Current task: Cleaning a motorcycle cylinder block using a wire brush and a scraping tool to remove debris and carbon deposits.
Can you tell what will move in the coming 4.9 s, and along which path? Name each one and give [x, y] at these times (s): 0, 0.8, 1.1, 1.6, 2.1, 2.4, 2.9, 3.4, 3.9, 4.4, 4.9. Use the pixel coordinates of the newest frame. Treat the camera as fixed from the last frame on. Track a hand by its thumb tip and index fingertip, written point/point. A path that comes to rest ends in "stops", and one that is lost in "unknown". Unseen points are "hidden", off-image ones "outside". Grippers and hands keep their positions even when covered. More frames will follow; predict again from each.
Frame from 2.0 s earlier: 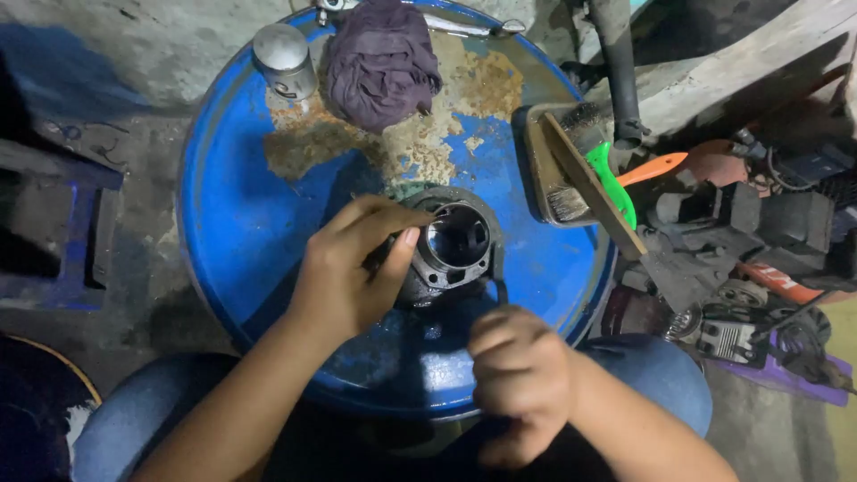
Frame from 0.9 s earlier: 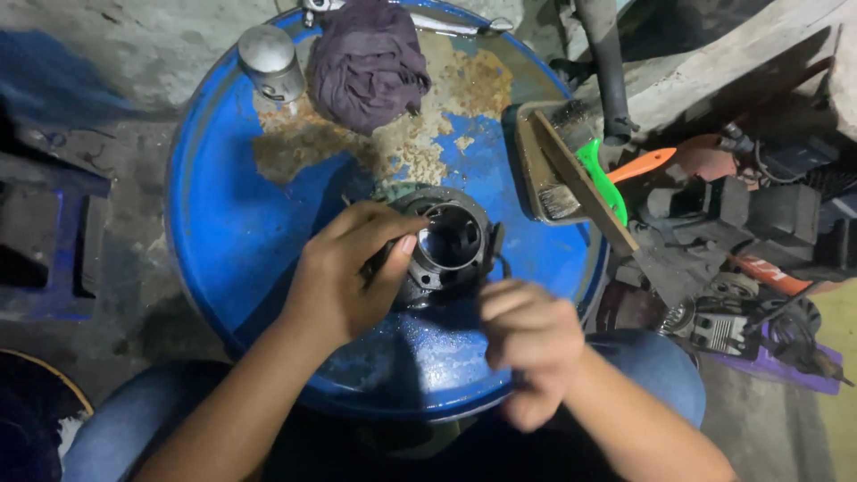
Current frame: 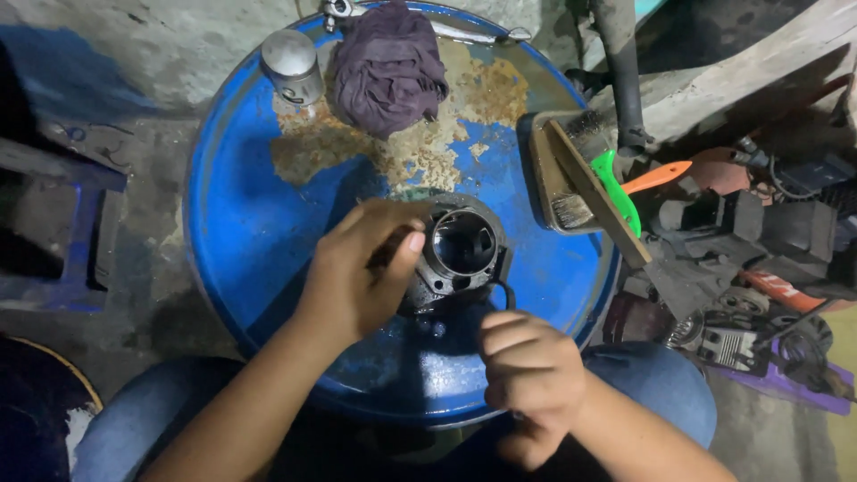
small black-handled wire brush: [510, 303] [511, 293] [512, 290] [513, 303] [520, 268] [505, 308] [516, 292] [523, 272] [513, 297] [433, 364] [435, 331]
left hand: [412, 238]/[429, 216] [403, 228]/[422, 201] [408, 235]/[425, 210] [414, 237]/[427, 211] [414, 237]/[423, 205] [414, 237]/[423, 205] [413, 238]/[424, 206] [413, 239]/[424, 207] [409, 235]/[425, 213] [394, 225]/[410, 208] [378, 217]/[399, 200]
right hand: [512, 448]/[496, 405] [502, 425]/[496, 398] [514, 424]/[501, 396] [494, 453]/[486, 403] [526, 421]/[512, 359] [465, 476]/[476, 413] [496, 432]/[502, 388] [497, 395]/[507, 363] [493, 420]/[497, 397] [431, 480]/[453, 477] outside/[443, 439]

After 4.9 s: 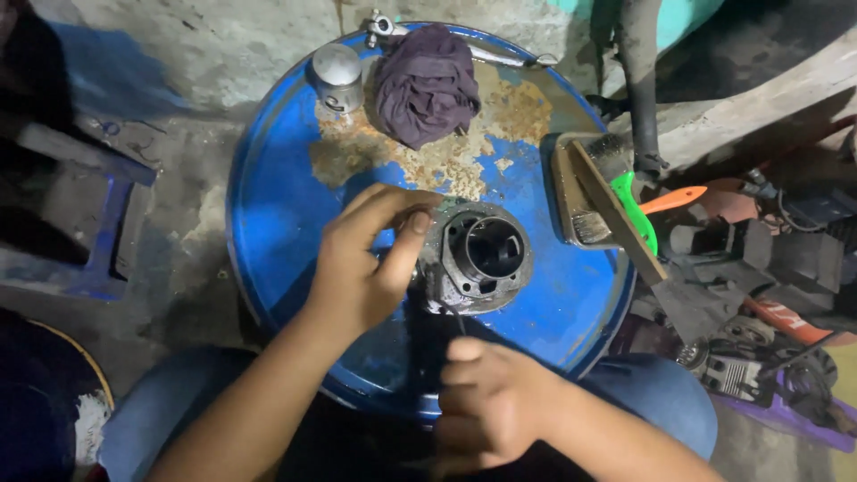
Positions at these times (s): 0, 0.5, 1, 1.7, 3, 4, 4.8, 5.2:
small black-handled wire brush: [462, 331] [478, 303] [489, 318] [486, 327] [465, 318] [448, 293] [450, 295] [448, 279]
left hand: [421, 217]/[439, 204] [424, 219]/[442, 206] [429, 226]/[450, 208] [438, 230]/[454, 218] [432, 227]/[450, 216] [444, 234]/[461, 222] stops
right hand: [433, 474]/[464, 435] [499, 428]/[448, 385] [526, 442]/[491, 390] [611, 468]/[517, 415] [463, 476]/[471, 430] [417, 424]/[466, 403] [417, 421]/[455, 404] [405, 386]/[449, 380]

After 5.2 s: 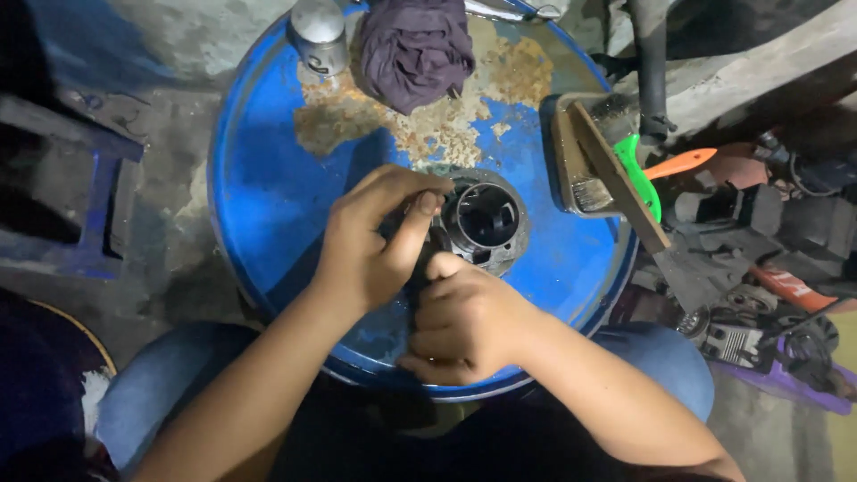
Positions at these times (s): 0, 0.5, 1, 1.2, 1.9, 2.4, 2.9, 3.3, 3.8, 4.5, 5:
small black-handled wire brush: [439, 249] [442, 264] [447, 284] [433, 261] [437, 275] [436, 266] [439, 255] [435, 265] [473, 289] [513, 251] [493, 266]
left hand: [430, 198]/[450, 189] [428, 200]/[447, 188] [424, 195]/[432, 174] [423, 192]/[436, 183] [427, 194]/[411, 141] [429, 194]/[416, 215] [424, 193]/[438, 219] [420, 190]/[436, 185] [430, 229]/[476, 207] [462, 230]/[462, 227] [454, 247]/[450, 199]
right hand: [395, 358]/[442, 352] [414, 397]/[456, 380] [422, 459]/[462, 408] [388, 396]/[437, 372] [407, 436]/[458, 394] [409, 398]/[457, 377] [396, 375]/[446, 356] [388, 384]/[437, 366] [499, 474]/[490, 403] [531, 275]/[517, 254] [504, 301]/[490, 257]

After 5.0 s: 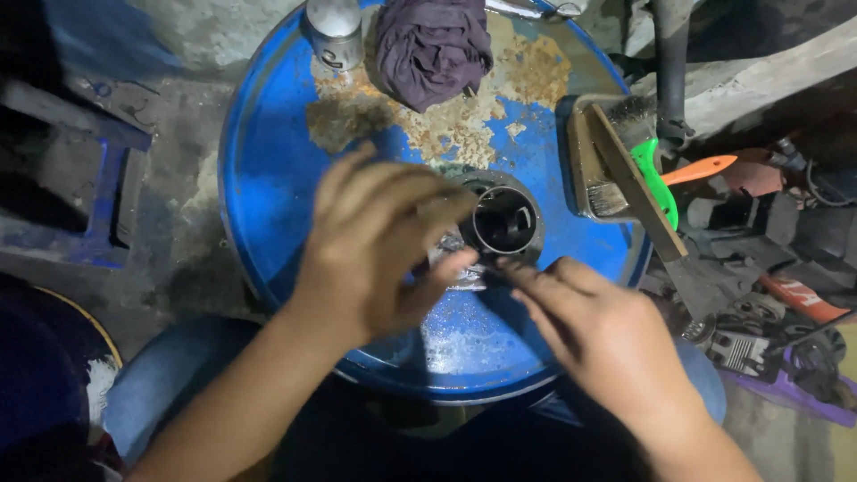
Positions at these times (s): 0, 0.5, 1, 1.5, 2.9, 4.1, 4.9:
small black-handled wire brush: [506, 270] [475, 284] [469, 263] [477, 270] [505, 285] [519, 272] [512, 272]
left hand: [471, 253]/[468, 203] [454, 224]/[462, 202] [451, 221]/[474, 194] [487, 248]/[490, 238] [490, 242]/[472, 240] [492, 237]/[480, 232] [495, 234]/[482, 232]
right hand: [516, 307]/[503, 262] [513, 330]/[472, 276] [512, 306]/[468, 261] [512, 303]/[480, 259] [533, 313]/[504, 278] [538, 290]/[509, 263] [529, 291]/[504, 262]

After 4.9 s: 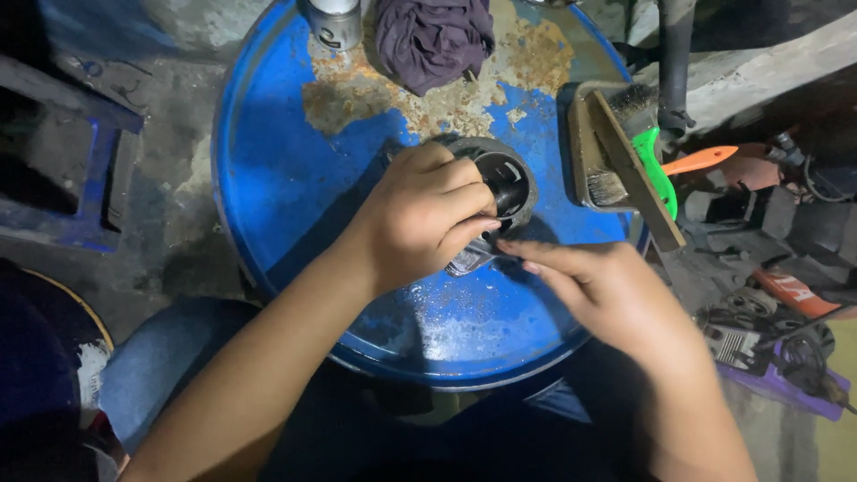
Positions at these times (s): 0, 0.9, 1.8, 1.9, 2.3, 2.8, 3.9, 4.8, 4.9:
small black-handled wire brush: [510, 257] [488, 255] [479, 258] [495, 265] [506, 266] [508, 262] [500, 282] [498, 284] [492, 282]
right hand: [528, 276]/[502, 247] [496, 280]/[478, 243] [490, 273]/[468, 244] [509, 286]/[480, 255] [522, 287]/[493, 256] [523, 284]/[498, 254] [526, 307]/[495, 280] [517, 307]/[488, 279] [510, 305]/[481, 276]

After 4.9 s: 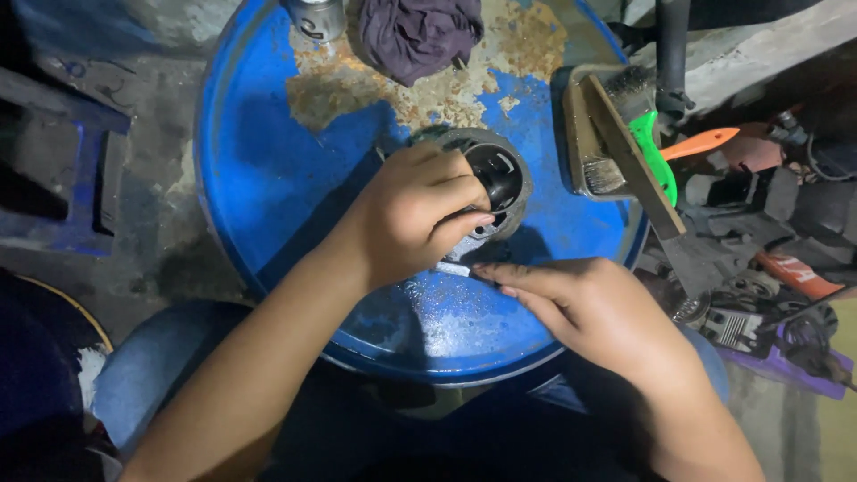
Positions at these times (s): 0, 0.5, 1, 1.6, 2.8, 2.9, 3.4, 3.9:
small black-handled wire brush: [487, 278] [482, 270] [502, 266] [483, 258] [498, 269] [515, 260] [535, 266] [511, 284]
right hand: [506, 301]/[477, 272] [499, 292]/[472, 261] [521, 289]/[490, 263] [500, 284]/[474, 249] [521, 291]/[489, 263] [539, 282]/[506, 257] [550, 288]/[530, 260] [523, 302]/[502, 278]

